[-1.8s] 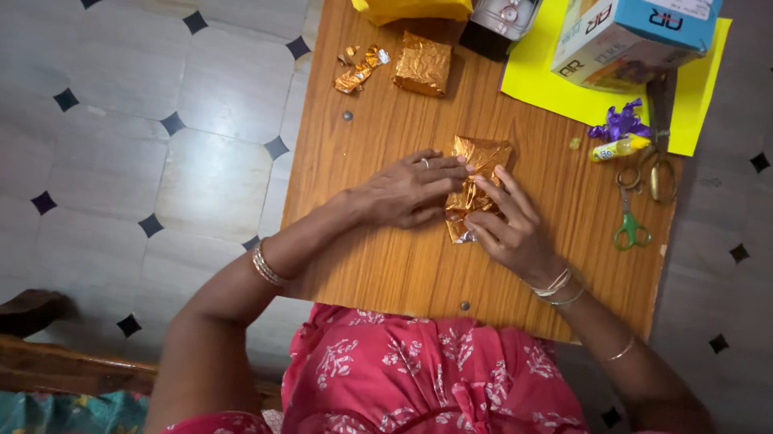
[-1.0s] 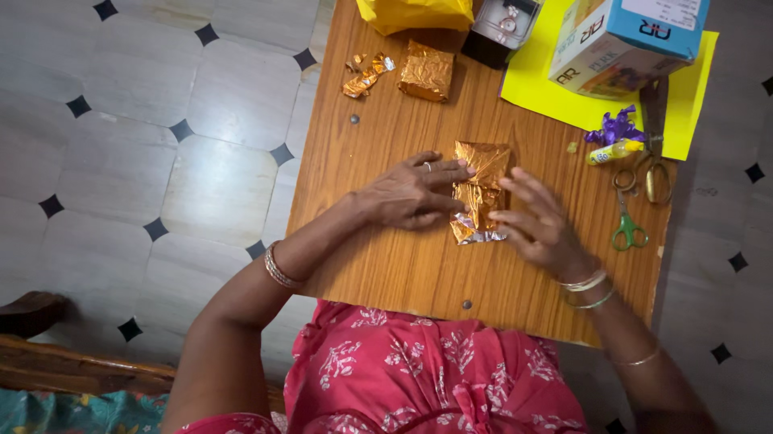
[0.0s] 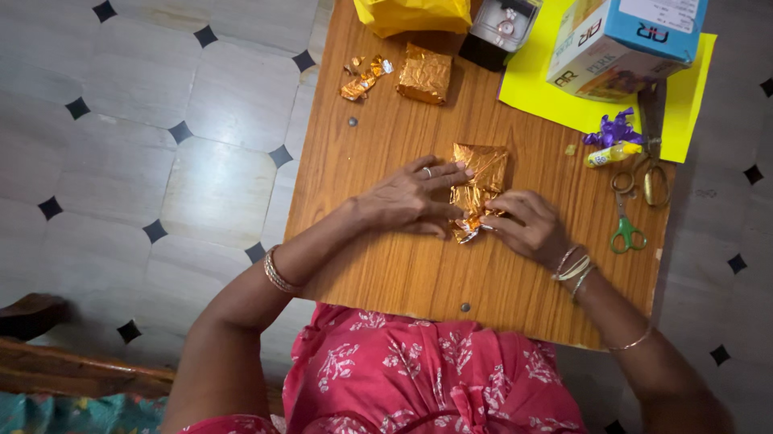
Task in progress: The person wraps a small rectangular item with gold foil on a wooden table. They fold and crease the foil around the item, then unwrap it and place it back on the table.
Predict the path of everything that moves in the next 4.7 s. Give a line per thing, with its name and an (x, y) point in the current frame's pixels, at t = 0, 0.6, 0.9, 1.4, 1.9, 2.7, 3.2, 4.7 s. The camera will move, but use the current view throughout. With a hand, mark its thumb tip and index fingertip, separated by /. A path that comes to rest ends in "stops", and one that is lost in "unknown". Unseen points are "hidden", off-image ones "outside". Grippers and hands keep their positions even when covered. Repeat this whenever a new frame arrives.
gold foil wrapper: (478, 192) (483, 172) (482, 178) (483, 182) (481, 181) (477, 179) (478, 176) (475, 172)
left hand: (441, 240)/(460, 214) (448, 233)/(456, 200) (451, 238)/(455, 206) (453, 222)/(455, 213) (455, 220)/(460, 213) (449, 218)/(461, 213) (460, 209)/(459, 205) (462, 204)/(470, 185)
right hand: (491, 230)/(486, 219) (492, 210)/(493, 203) (491, 215)/(490, 205) (487, 227)/(491, 201) (495, 220)/(487, 212) (483, 221)/(482, 211) (482, 221)/(484, 214) (480, 200)/(482, 196)

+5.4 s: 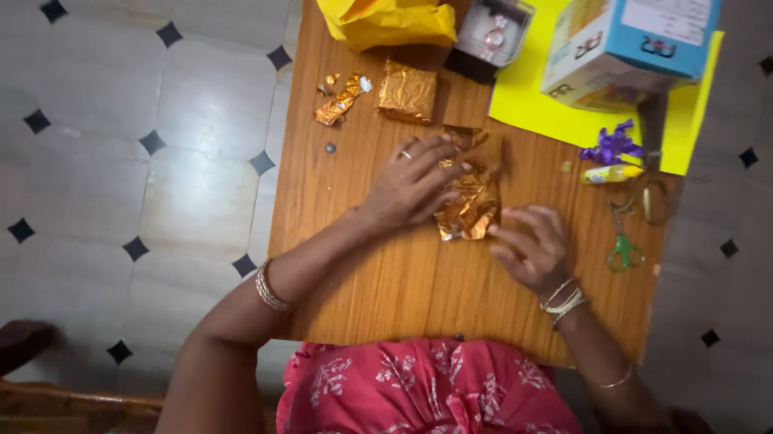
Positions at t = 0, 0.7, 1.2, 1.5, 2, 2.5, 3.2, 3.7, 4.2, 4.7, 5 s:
gold foil wrapper: (469, 187) (445, 157) (466, 174) (472, 185) (470, 188) (470, 163) (457, 159) (459, 173) (453, 179) stops
small clear plastic box with purple label: hidden hidden hidden hidden (464, 175) (464, 175) (464, 175) (462, 189) (466, 189) (454, 188) (456, 185)
left hand: (458, 193)/(460, 164) (462, 111)/(470, 95) (422, 180)/(410, 147) (408, 202)/(405, 170) (411, 166)/(410, 164) (449, 195)/(446, 193) (410, 174)/(412, 145) (417, 186)/(415, 177) (415, 222)/(434, 145) (419, 225)/(430, 141) (419, 214)/(428, 143)
right hand: (488, 245)/(495, 226) (462, 199)/(484, 160) (530, 156)/(534, 135) (545, 195)/(546, 190) (512, 194)/(517, 171) (492, 210)/(493, 190) (497, 180)/(498, 154) (477, 219)/(487, 159) (475, 223)/(483, 156) (460, 219)/(468, 159) (462, 218)/(473, 161)

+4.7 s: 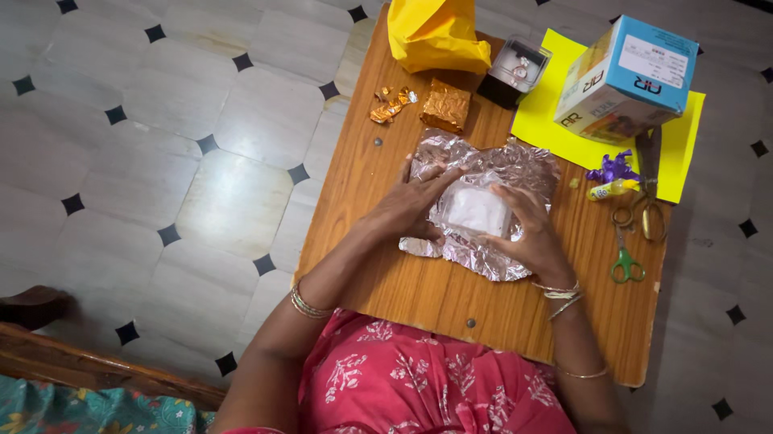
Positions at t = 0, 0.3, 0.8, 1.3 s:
left hand: (440, 243)/(460, 167) (440, 233)/(458, 169) (454, 194)/(457, 157) (457, 219)/(462, 168)
right hand: (479, 241)/(493, 185) (482, 238)/(497, 188) (502, 214)/(505, 184) (510, 213)/(512, 179)

